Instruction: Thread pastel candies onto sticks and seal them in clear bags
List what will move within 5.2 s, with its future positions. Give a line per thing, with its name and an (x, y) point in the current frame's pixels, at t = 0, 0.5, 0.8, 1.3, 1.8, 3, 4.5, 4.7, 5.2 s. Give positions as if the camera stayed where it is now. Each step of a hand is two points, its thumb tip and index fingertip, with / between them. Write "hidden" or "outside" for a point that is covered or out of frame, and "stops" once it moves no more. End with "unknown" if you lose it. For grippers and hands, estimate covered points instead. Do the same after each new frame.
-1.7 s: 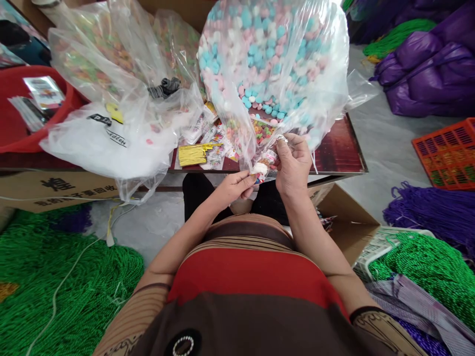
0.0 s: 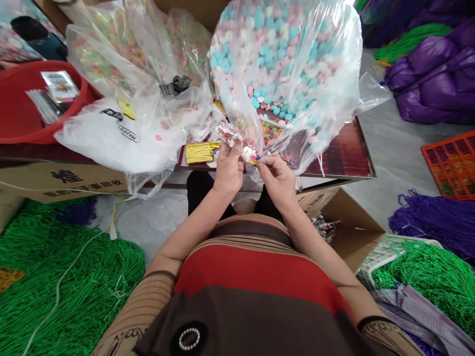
pastel candy skewer: (249, 154) (248, 152) (247, 152) (247, 156) (250, 153) (281, 155) (195, 128) (203, 127) (221, 120)
small clear printed candy bag: (232, 138) (231, 137) (229, 136) (232, 137) (241, 133) (287, 151) (194, 122) (201, 120) (220, 112)
gold twist tie: hidden hidden hidden hidden hidden hidden (234, 128) (228, 124) (230, 139)
left hand: (240, 135)/(240, 135) (238, 134)/(240, 136) (236, 133)/(239, 133) (241, 137)/(242, 138) (259, 142)/(259, 151) (270, 168)/(270, 169) (201, 136)/(203, 145) (208, 137)/(211, 144) (223, 133)/(227, 143)
right hand: (259, 164)/(257, 164) (262, 163)/(257, 165) (259, 162)/(255, 156) (259, 165)/(254, 166) (257, 168)/(256, 172) (272, 155)/(273, 147) (234, 127)/(235, 135) (239, 122)/(238, 131) (235, 137)/(232, 141)

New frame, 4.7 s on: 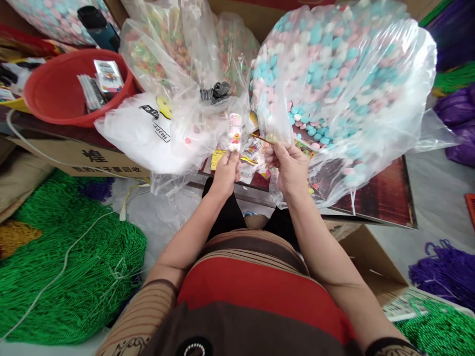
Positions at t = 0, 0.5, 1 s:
pastel candy skewer: (235, 137) (256, 136) (284, 152)
small clear printed candy bag: (235, 131) (258, 128) (289, 146)
gold twist tie: (262, 139) (261, 156) (274, 168)
left hand: (237, 148)/(239, 156) (255, 149)/(257, 160) (271, 160)/(267, 177)
right hand: (275, 141)/(270, 148) (267, 156)/(262, 158) (269, 163)/(272, 171)

